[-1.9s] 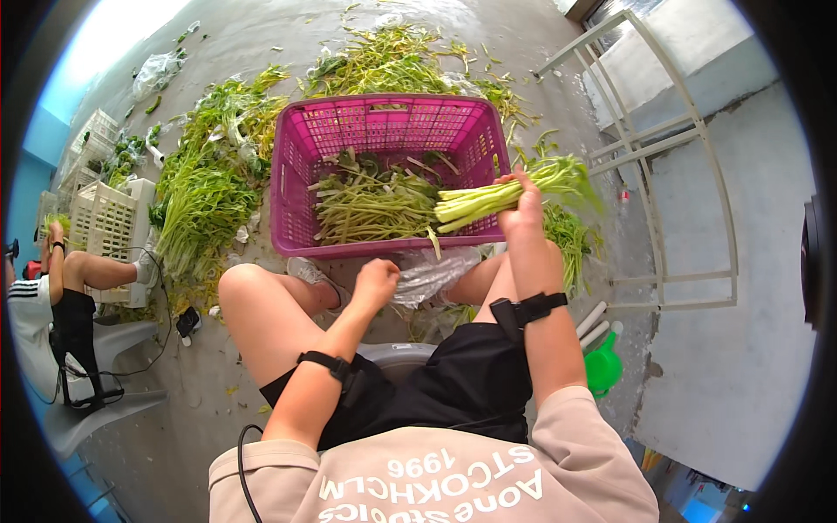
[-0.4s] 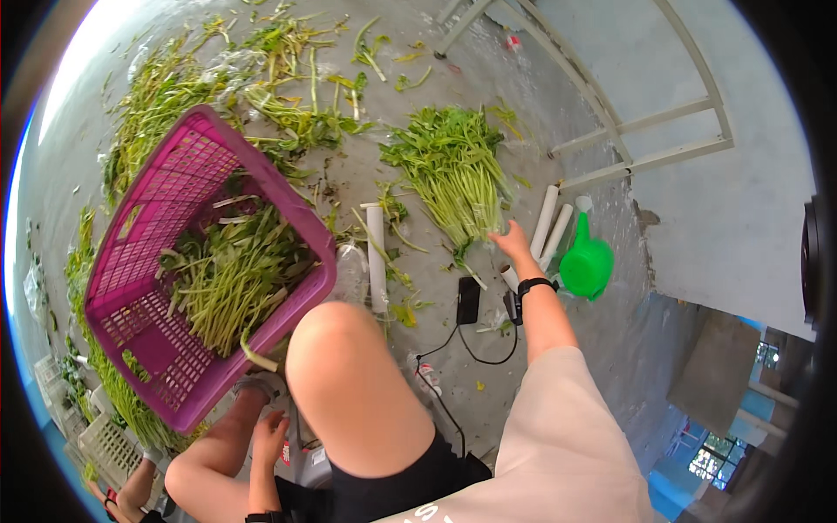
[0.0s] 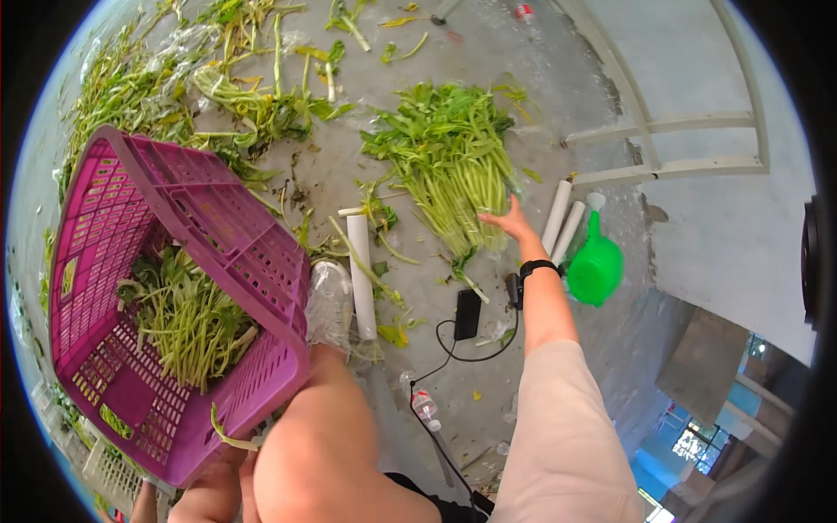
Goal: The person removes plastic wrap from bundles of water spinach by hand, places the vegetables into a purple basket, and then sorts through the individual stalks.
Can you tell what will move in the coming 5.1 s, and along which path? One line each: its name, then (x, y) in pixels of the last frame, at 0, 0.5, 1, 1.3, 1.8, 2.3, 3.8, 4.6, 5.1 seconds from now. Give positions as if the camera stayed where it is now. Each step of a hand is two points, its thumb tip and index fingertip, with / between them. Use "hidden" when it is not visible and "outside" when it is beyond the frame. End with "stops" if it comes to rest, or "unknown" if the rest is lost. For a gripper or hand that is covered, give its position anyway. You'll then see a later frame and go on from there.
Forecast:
slim water spinach bundle: hidden (457, 177) (449, 185) (481, 210) outside (199, 516) (278, 502) (162, 448) hidden
clear plastic wrap: hidden hidden hidden (486, 262) outside (233, 503) (155, 450) hidden hidden
left hand: (274, 458)/(270, 447) (281, 456)/(277, 445) (279, 460)/(275, 448) (259, 459)/(254, 447) outside (257, 510)/(236, 504) (186, 483)/(176, 471) (302, 448)/(288, 423) (291, 463)/(283, 446)
right hand: (476, 216)/(508, 194) (406, 261)/(436, 238) (458, 225)/(469, 209) (490, 230)/(476, 233) outside (236, 512)/(204, 482) (236, 379)/(243, 382) (197, 447)/(182, 401) (463, 212)/(463, 214)

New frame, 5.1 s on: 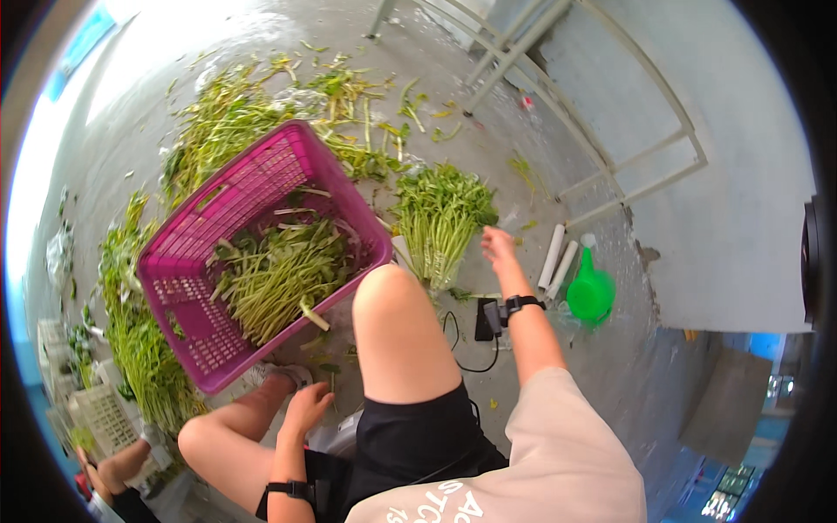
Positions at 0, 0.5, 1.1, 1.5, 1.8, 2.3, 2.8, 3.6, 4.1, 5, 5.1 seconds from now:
large leafy water spinach bundle: (451, 233) (458, 235) (471, 232) (474, 187) (234, 302) (202, 341) (191, 353) (212, 342) (206, 341) (194, 344) (194, 342)
clear plastic wrap: hidden hidden (469, 280) (480, 272) (331, 405) (294, 415) (285, 402) (292, 403) (283, 390) (302, 382) (301, 379)
left hand: (332, 397)/(327, 386) (332, 407)/(328, 403) (340, 396)/(337, 389) (324, 366)/(322, 350) (279, 406)/(278, 324) (229, 394)/(236, 342) (209, 396)/(203, 349) (221, 377)/(222, 337) (217, 368)/(213, 336) (186, 384)/(188, 342) (187, 385)/(188, 343)
right hand: (484, 226)/(485, 230) (434, 274)/(467, 268) (465, 261)/(464, 264) (466, 279)/(476, 246) (327, 425)/(314, 344) (289, 390)/(288, 375) (297, 371)/(301, 368) (297, 400)/(292, 377) (302, 425)/(312, 413) (341, 344)/(349, 349) (339, 346)/(348, 349)

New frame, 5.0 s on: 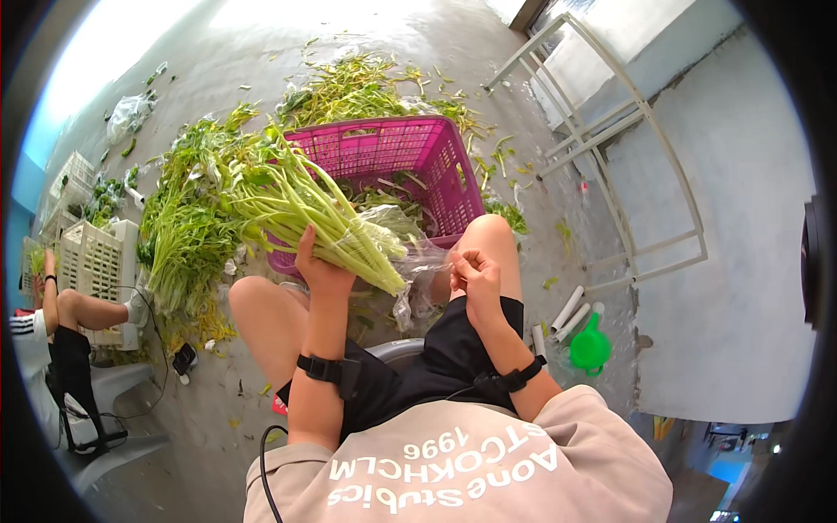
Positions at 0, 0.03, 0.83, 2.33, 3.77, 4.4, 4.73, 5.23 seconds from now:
large leafy water spinach bundle: (314, 212) (315, 211) (348, 191) (353, 189) (252, 228) (266, 223) (243, 238) (230, 240)
clear plastic wrap: (416, 268) (417, 266) (408, 274) (390, 249) (319, 246) (416, 200) hidden hidden
clear plastic wrap: hidden hidden hidden hidden (311, 285) (323, 283) (313, 284) (295, 269)
left hand: (307, 226)/(325, 201) (306, 227)/(324, 202) (367, 253)/(370, 217) (378, 243)/(367, 222) (286, 253)/(264, 229) (309, 243)/(290, 223) (273, 246)/(256, 230) (256, 245)/(245, 238)
right hand: (455, 254)/(457, 261) (453, 255)/(456, 261) (393, 284)/(400, 239) (395, 245)/(399, 204) (379, 220)/(380, 213) (418, 223)/(412, 223) (392, 309)/(393, 309) (362, 315)/(368, 319)

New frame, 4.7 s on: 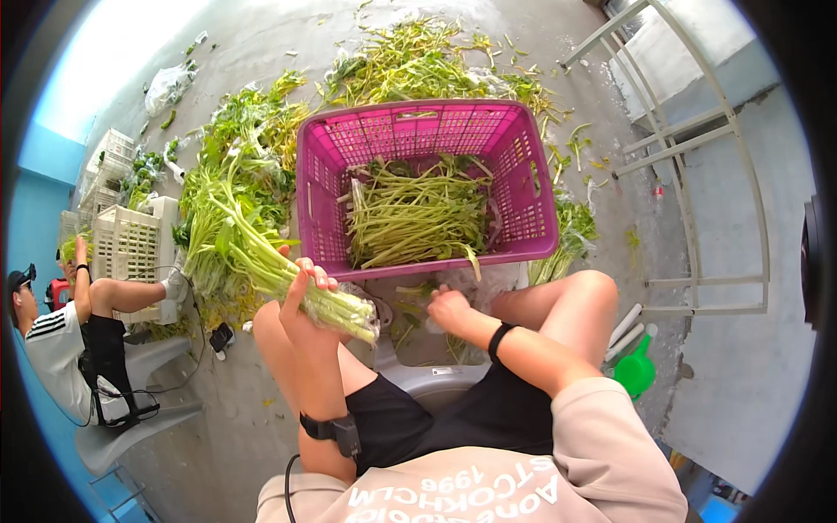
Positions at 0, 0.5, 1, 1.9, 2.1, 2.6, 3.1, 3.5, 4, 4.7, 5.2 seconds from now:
large leafy water spinach bundle: (268, 261) (252, 267) (243, 266) (261, 245) (314, 232) (325, 228) (391, 220) (375, 220) (333, 218) (261, 253) (294, 238)
small water spinach bundle: (358, 216) (358, 216) (376, 206) (392, 191) (460, 248) (524, 268) (466, 284) (461, 277) (453, 297) (516, 264) (502, 249)
clear plastic wrap: (357, 200) (357, 200) (371, 193) (383, 130) (459, 185) (531, 215) (451, 236) (438, 232) (400, 282) (376, 212) (401, 279)
clear plastic wrap: (348, 316) (325, 312) (310, 303) (342, 300) (380, 308) (389, 299) (427, 305) (420, 298) (379, 282) (334, 263) (361, 272)
left hand: (301, 274)/(285, 248) (280, 278)/(271, 259) (274, 302)/(266, 276) (312, 257)/(296, 240) (359, 253)/(348, 236) (371, 242)/(361, 227) (432, 248)/(424, 230) (417, 243)/(409, 228) (386, 259)/(374, 232) (292, 235)/(278, 229) (328, 234)/(312, 225)
right hand: (441, 316)/(442, 314) (404, 336)/(411, 338) (364, 210)/(383, 196) (397, 185)/(376, 167) (460, 269)/(427, 240) (521, 277)/(513, 277) (472, 302)/(457, 304) (471, 298)/(457, 296) (456, 325)/(455, 319) (498, 263)/(498, 257) (500, 225)/(497, 228)

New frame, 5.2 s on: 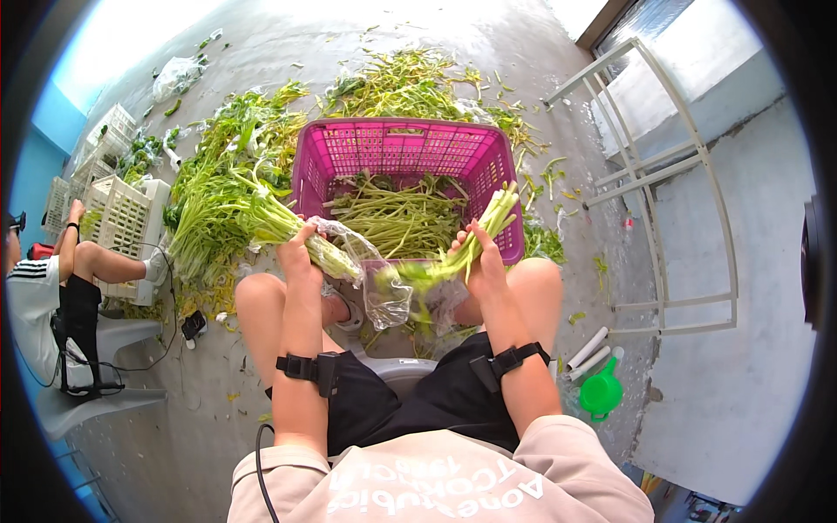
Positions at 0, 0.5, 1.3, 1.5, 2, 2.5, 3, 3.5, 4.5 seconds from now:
large leafy water spinach bundle: (281, 225) (290, 230) (339, 224) (364, 223) (368, 239) (345, 245) (281, 231) (279, 229) (437, 220)
small water spinach bundle: (468, 248) (395, 224) hidden hidden hidden hidden hidden hidden hidden
clear plastic wrap: (374, 275) (387, 286) (447, 315) hidden hidden hidden hidden hidden hidden
clear plastic wrap: (339, 264) (346, 281) (384, 274) (411, 278) (420, 276) (442, 274) (424, 258) (430, 264) (445, 298)
left hand: (312, 225)/(299, 216) (328, 237)/(315, 229) (359, 236)/(365, 220) (393, 247)/(397, 228) (379, 242)/(385, 233) (322, 224)/(328, 225) (247, 220)/(259, 215) (268, 207)/(274, 205) (421, 303)/(420, 301)
right hand: (467, 227)/(465, 230) (410, 237)/(419, 199) (437, 292)/(439, 285) (417, 284)/(424, 272) (443, 255)/(438, 259) (455, 257)/(454, 262) (444, 280)/(445, 282) (465, 280)/(461, 277) (475, 287)/(475, 282)

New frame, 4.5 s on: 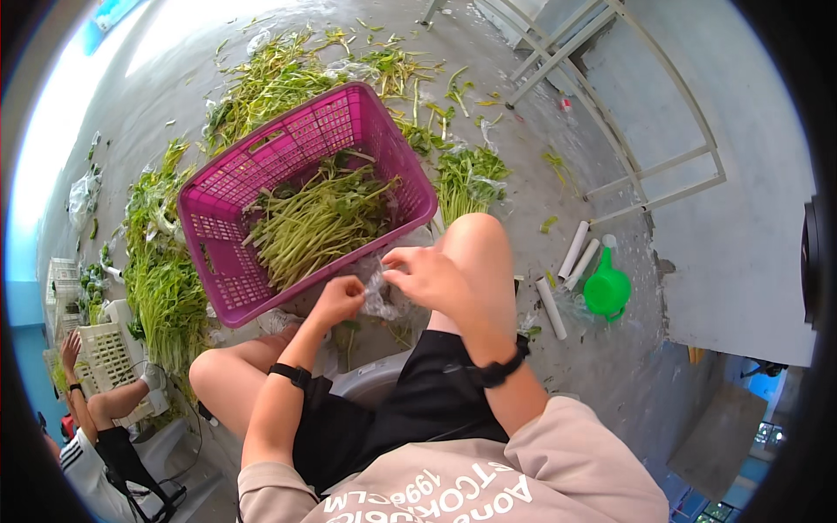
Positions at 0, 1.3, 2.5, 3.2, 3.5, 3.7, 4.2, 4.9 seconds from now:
plastic-wrapped water spinach bundle: hidden (453, 211) (511, 167) (372, 226) (368, 216) (359, 216) (373, 219) (372, 224)
left hand: (363, 298)/(362, 296) (356, 328)/(355, 326) (362, 300)/(364, 288) (344, 301)/(343, 292) (346, 289)/(343, 264) (354, 291)/(345, 261) (352, 292)/(338, 280) (347, 290)/(338, 288)
right hand: (393, 272)/(393, 263) (445, 240)/(456, 234) (496, 228)/(479, 196) (369, 240)/(348, 235) (356, 235)/(348, 232) (356, 246)/(343, 236) (349, 248)/(355, 233) (345, 249)/(356, 232)

